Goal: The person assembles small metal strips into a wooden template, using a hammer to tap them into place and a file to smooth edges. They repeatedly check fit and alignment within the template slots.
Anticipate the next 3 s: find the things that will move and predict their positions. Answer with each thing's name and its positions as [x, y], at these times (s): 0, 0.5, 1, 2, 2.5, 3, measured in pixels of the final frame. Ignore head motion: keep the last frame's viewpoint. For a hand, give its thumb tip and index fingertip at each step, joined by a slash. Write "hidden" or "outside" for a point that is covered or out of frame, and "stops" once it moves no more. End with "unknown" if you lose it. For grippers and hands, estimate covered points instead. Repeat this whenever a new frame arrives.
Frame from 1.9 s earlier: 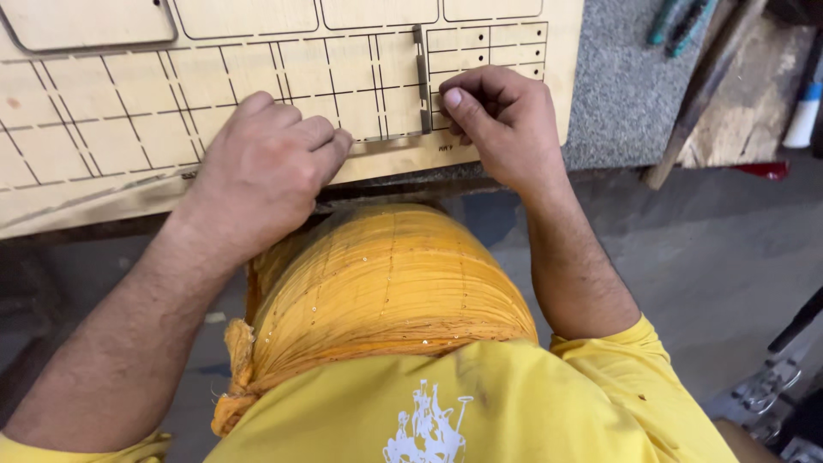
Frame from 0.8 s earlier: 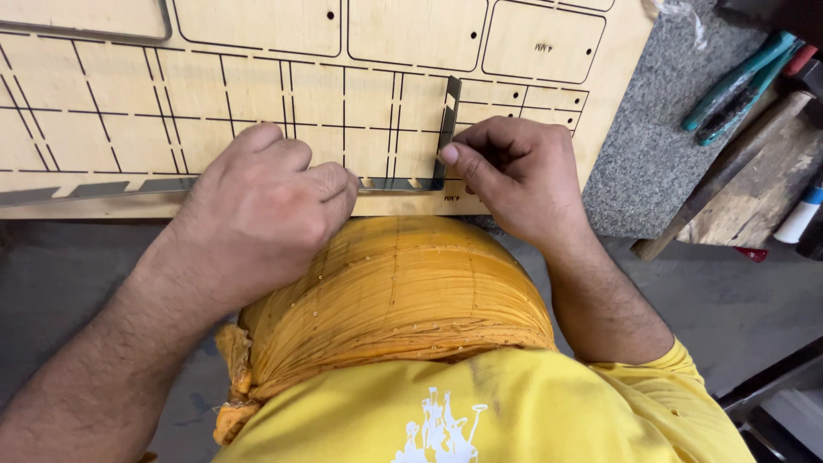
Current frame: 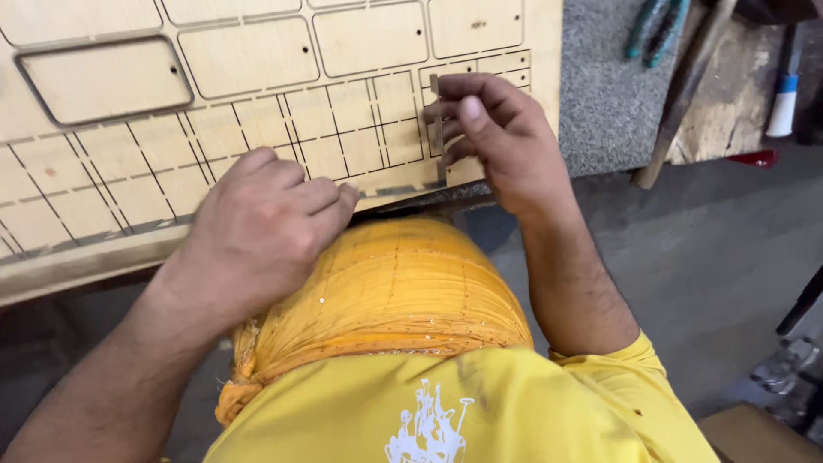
long notched steel strip: [180, 223] [337, 154] [799, 32] outside hidden hidden
wooden-handled hammer: [692, 72] [692, 72] [692, 72] [721, 124] outside outside
left hand: [326, 217]/[347, 194] [398, 231]/[445, 214] [693, 184]/outside outside outside outside
right hand: [455, 111]/[436, 96] [643, 193]/[619, 176] outside [687, 172]/[748, 98] outside outside

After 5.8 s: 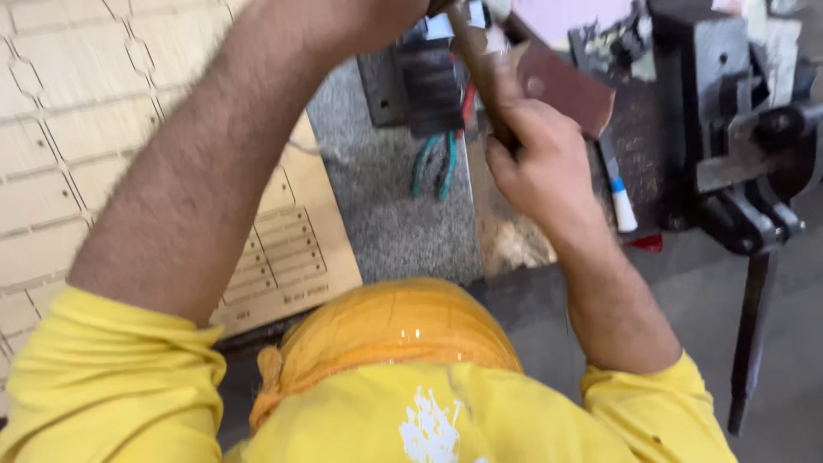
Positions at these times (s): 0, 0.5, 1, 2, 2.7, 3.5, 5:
long notched steel strip: hidden hidden [433, 13] [234, 37] [190, 56] [255, 59] [157, 102]
wooden-handled hammer: [486, 75] [477, 82] [566, 134] [482, 81] [471, 87] [511, 66] [500, 114]
right hand: [491, 139]/[490, 61] [498, 144]/[503, 57] [537, 186]/[592, 113] [495, 146]/[501, 66] [491, 161]/[488, 77] [511, 152]/[534, 64] [505, 177]/[513, 94]

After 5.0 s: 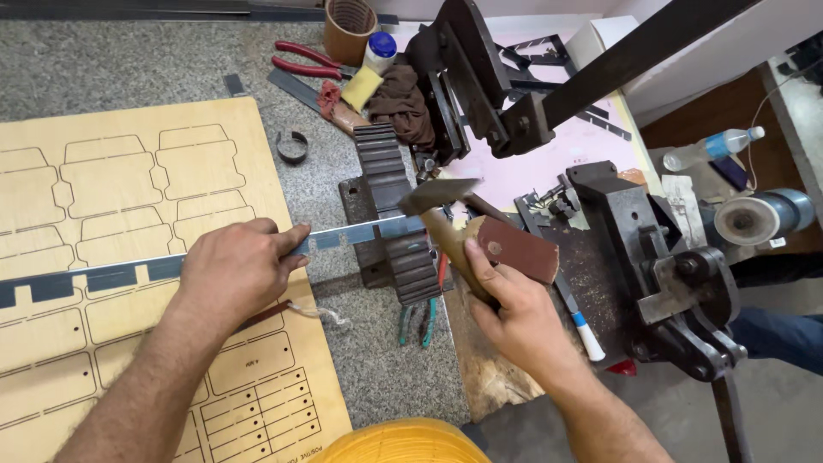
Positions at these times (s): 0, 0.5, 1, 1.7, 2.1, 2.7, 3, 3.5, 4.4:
long notched steel strip: [180, 266] [180, 261] [216, 256] [215, 254] [224, 254] [247, 258] [244, 256] [295, 243] [300, 238]
wooden-handled hammer: [459, 251] [452, 269] [444, 253] [454, 262] [466, 262] [445, 259] [443, 258] [453, 264] [441, 263]
left hand: [304, 259]/[304, 229] [307, 257]/[307, 227] [337, 260]/[333, 226] [333, 255]/[331, 223] [340, 257]/[337, 221] [358, 249]/[344, 220] [358, 248]/[345, 218] [318, 257]/[317, 223] [335, 254]/[332, 228]
right hand: [471, 298]/[466, 237] [473, 319]/[463, 259] [465, 306]/[458, 245] [469, 313]/[467, 249] [482, 318]/[483, 254] [459, 306]/[454, 244] [460, 311]/[454, 249] [465, 314]/[461, 253] [460, 317]/[449, 256]

